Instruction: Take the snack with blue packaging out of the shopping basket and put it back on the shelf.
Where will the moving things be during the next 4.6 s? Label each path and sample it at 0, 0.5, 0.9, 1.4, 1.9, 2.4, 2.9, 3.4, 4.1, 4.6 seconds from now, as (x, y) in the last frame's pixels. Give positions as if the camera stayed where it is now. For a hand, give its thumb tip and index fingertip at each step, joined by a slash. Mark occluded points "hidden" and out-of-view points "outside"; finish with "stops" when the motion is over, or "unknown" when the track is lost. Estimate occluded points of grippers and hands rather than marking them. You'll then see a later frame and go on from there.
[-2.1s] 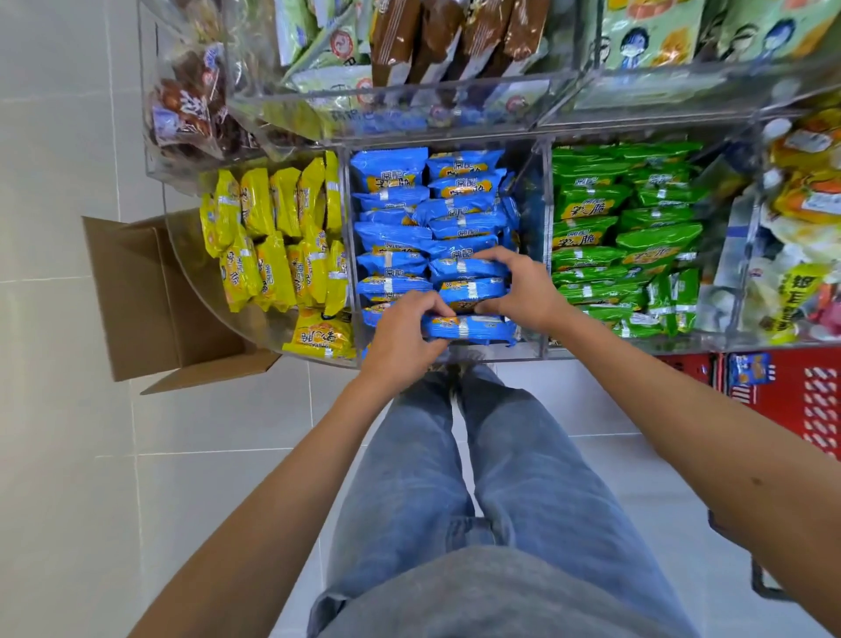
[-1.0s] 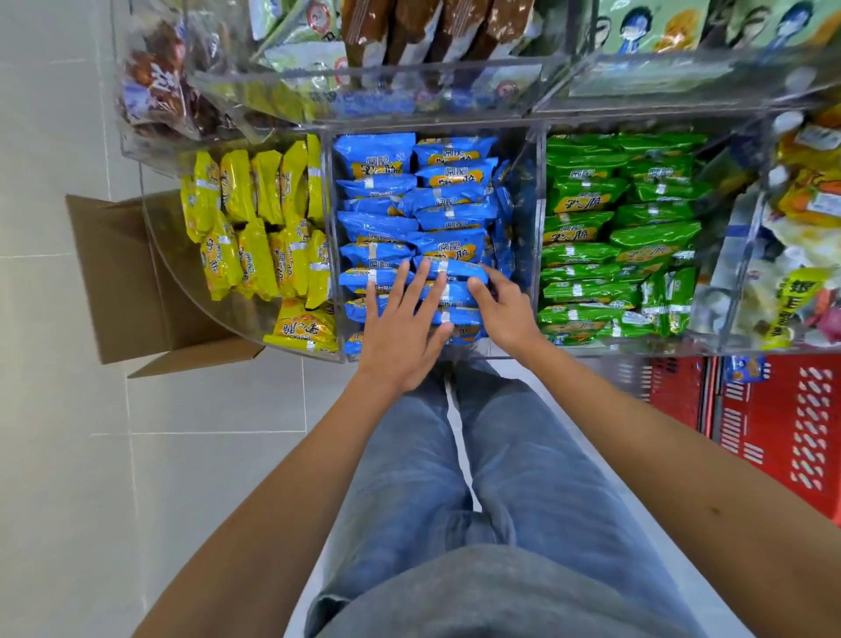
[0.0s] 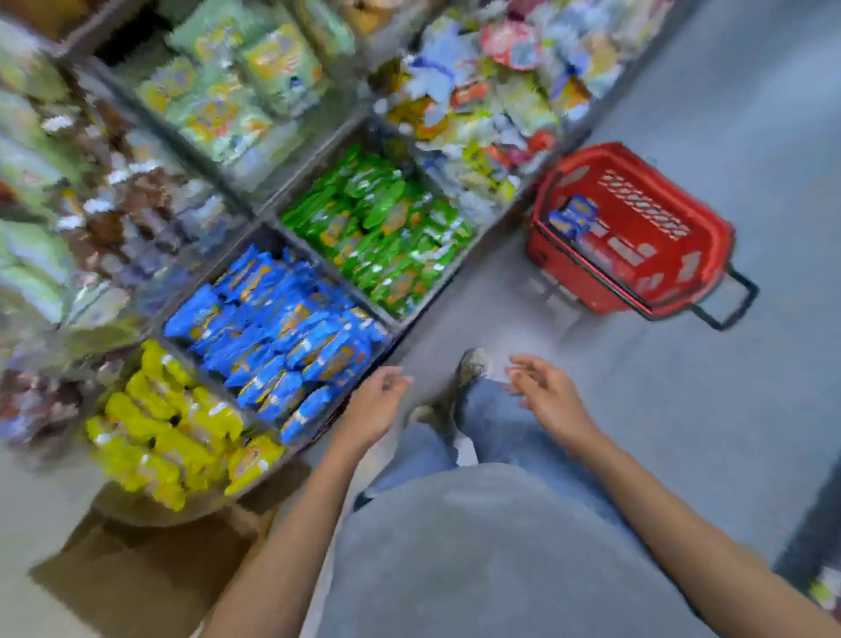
blue snack packet: (564, 222) (564, 222) (564, 222) (564, 222) (554, 230) (564, 213) (558, 211) (564, 203) (555, 235) (552, 238)
blue snack packet: hidden hidden hidden hidden hidden (582, 212) (557, 234) (589, 221) (566, 214) (564, 219)
blue snack packet: (580, 210) (580, 210) (580, 210) (580, 210) (580, 210) (580, 210) (580, 210) (580, 210) (581, 212) (595, 219)
left hand: (409, 380)/(406, 374) (589, 273)/(581, 271) (577, 211)/(571, 211) (594, 176)/(589, 168) (565, 215)/(564, 200) (567, 206)/(556, 207) (564, 208)/(554, 204) (572, 199)/(562, 197) (566, 214)/(555, 221) (563, 217)/(549, 221)
right hand: (511, 374)/(505, 361) (679, 346)/(673, 338) (700, 223)/(691, 219) (621, 209)/(621, 207) (552, 230)/(563, 238) (575, 220)/(577, 218) (549, 234)/(561, 245) (584, 225)/(585, 224) (577, 207)/(582, 225) (588, 220)/(593, 223)

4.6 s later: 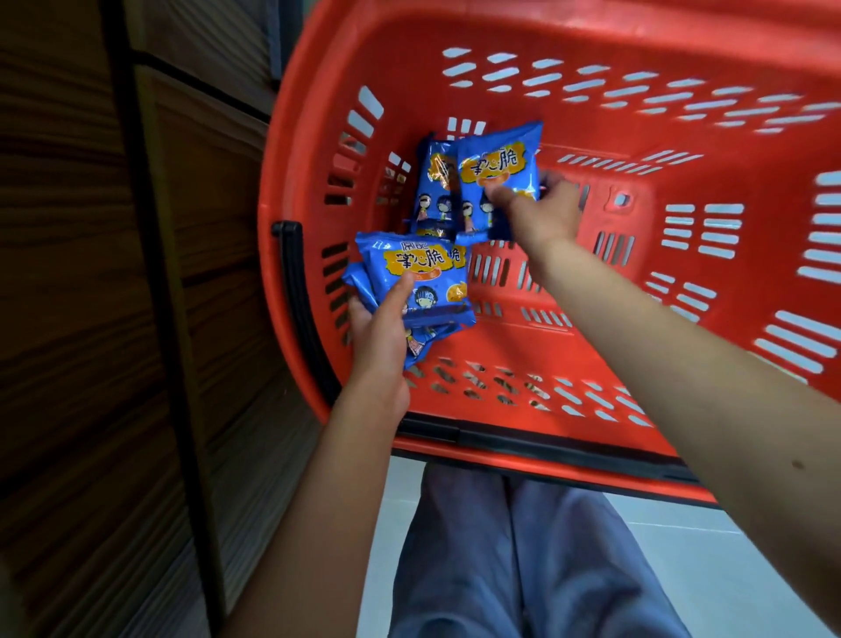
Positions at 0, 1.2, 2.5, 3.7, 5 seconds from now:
blue snack packet: (419, 276) (445, 327) hidden hidden hidden
blue snack packet: (498, 178) (419, 263) hidden hidden hidden
blue snack packet: (438, 184) (453, 177) hidden hidden outside
left hand: (413, 275)/(390, 274) (444, 270)/(443, 264) unknown
right hand: (483, 188)/(500, 186) (434, 184)/(471, 187) unknown

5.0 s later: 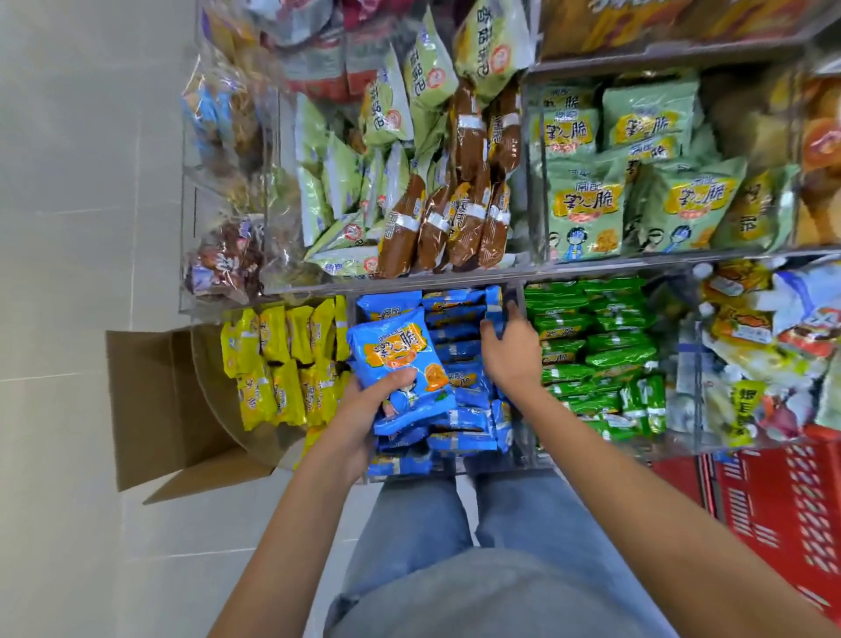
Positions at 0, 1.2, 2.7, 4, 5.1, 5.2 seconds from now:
blue snack packet: hidden hidden hidden (443, 419) (498, 375) (497, 378)
blue snack packet: hidden (393, 393) (446, 385) (509, 362) stops
blue snack packet: (401, 366) (522, 304) (508, 313) stops
left hand: (415, 378)/(411, 366) (407, 376)/(395, 372) (437, 363)/(456, 377) (439, 394)/(427, 389) (451, 418)/(420, 366) (450, 418)/(419, 366)
right hand: (488, 315)/(511, 300) (510, 319)/(533, 325) (454, 374)/(464, 353) (502, 371)/(512, 359) (489, 387)/(513, 384) (485, 389)/(513, 374)

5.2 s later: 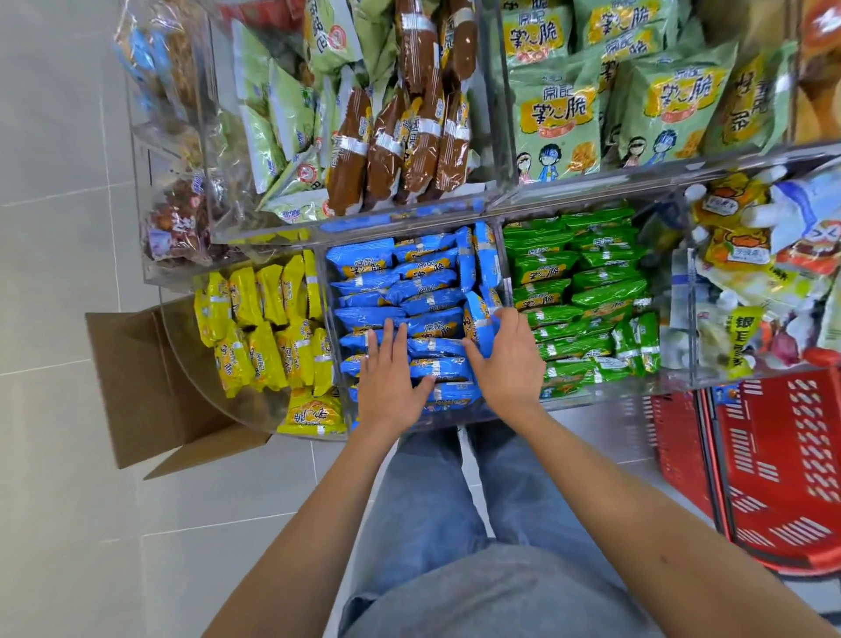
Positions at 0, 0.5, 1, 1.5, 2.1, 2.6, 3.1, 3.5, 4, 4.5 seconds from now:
blue snack packet: hidden hidden hidden (708, 394) (708, 394) (708, 394) (708, 394) (679, 385) (722, 395) (695, 386)
left hand: (432, 369)/(397, 318) (432, 367)/(397, 319) (452, 367)/(436, 343) (522, 455)/(519, 438) (776, 540)/(761, 518) outside (796, 393)/(804, 375) (731, 388)/(744, 377) (732, 395)/(728, 376) (705, 380)/(690, 371)
right hand: (466, 336)/(495, 319) (474, 344)/(476, 297) (525, 358)/(544, 315) (608, 552)/(614, 533) outside outside (764, 416)/(756, 417) (679, 379)/(676, 396) (707, 396)/(704, 395) (695, 392)/(685, 402)

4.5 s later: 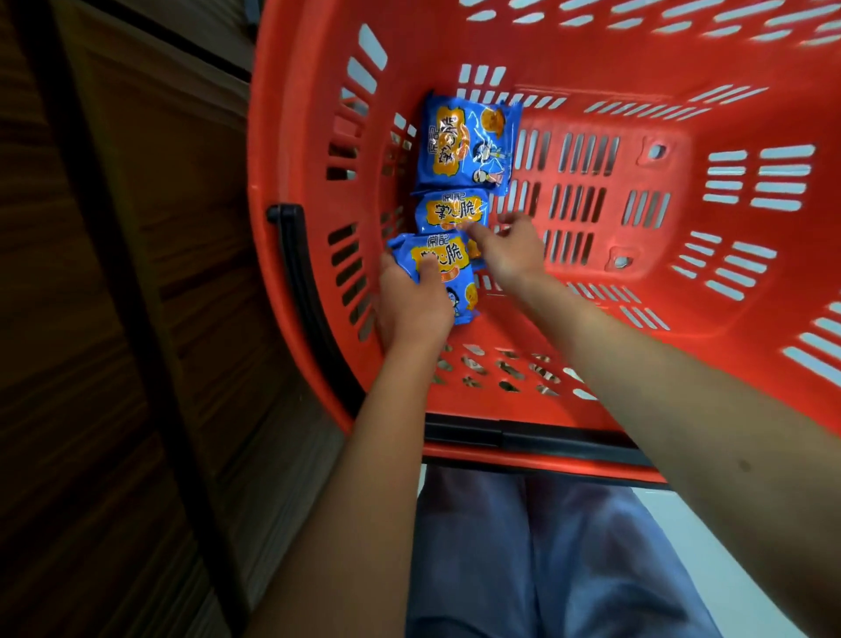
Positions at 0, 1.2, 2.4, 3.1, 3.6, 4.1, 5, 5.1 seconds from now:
blue snack packet: (439, 272) (397, 251) (410, 243) hidden hidden hidden hidden hidden
blue snack packet: (452, 213) (456, 261) (461, 283) hidden hidden hidden hidden hidden
blue snack packet: (468, 145) (469, 141) (510, 228) (466, 256) (460, 254) hidden hidden hidden
blue snack packet: hidden hidden (473, 141) (457, 156) (480, 171) hidden hidden hidden
left hand: (425, 251)/(405, 255) (461, 246)/(435, 242) (463, 242)/(462, 240) (481, 240)/(473, 239) (481, 238)/(453, 241) unknown
right hand: (466, 220)/(489, 227) (450, 142)/(507, 147) (525, 232)/(538, 212) (469, 167)/(490, 113) (490, 182)/(512, 156) unknown

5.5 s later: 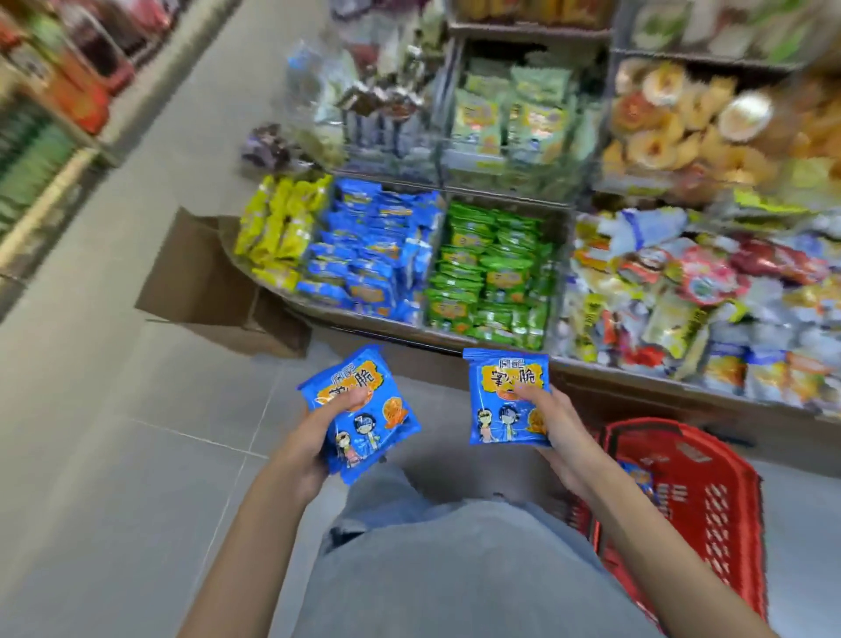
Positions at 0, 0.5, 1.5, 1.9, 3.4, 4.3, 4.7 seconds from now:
blue snack packet: hidden hidden hidden hidden (318, 252) (307, 253) (321, 222)
blue snack packet: (360, 412) (251, 332) (303, 231) (303, 242) (422, 274) (405, 272) (397, 265)
blue snack packet: (509, 396) (367, 345) (394, 275) (395, 277) (392, 285) stops
left hand: (371, 397)/(375, 392) (263, 321)/(279, 327) (312, 222)/(320, 235) (313, 233)/(320, 246) (328, 238)/(323, 244) (319, 240)/(316, 247) (301, 185)/(329, 211)
right hand: (508, 386)/(500, 385) (374, 335)/(372, 336) (386, 291)/(416, 281) (389, 285)/(409, 285) (411, 287)/(429, 288) (405, 275)/(424, 276) (329, 210)/(339, 209)

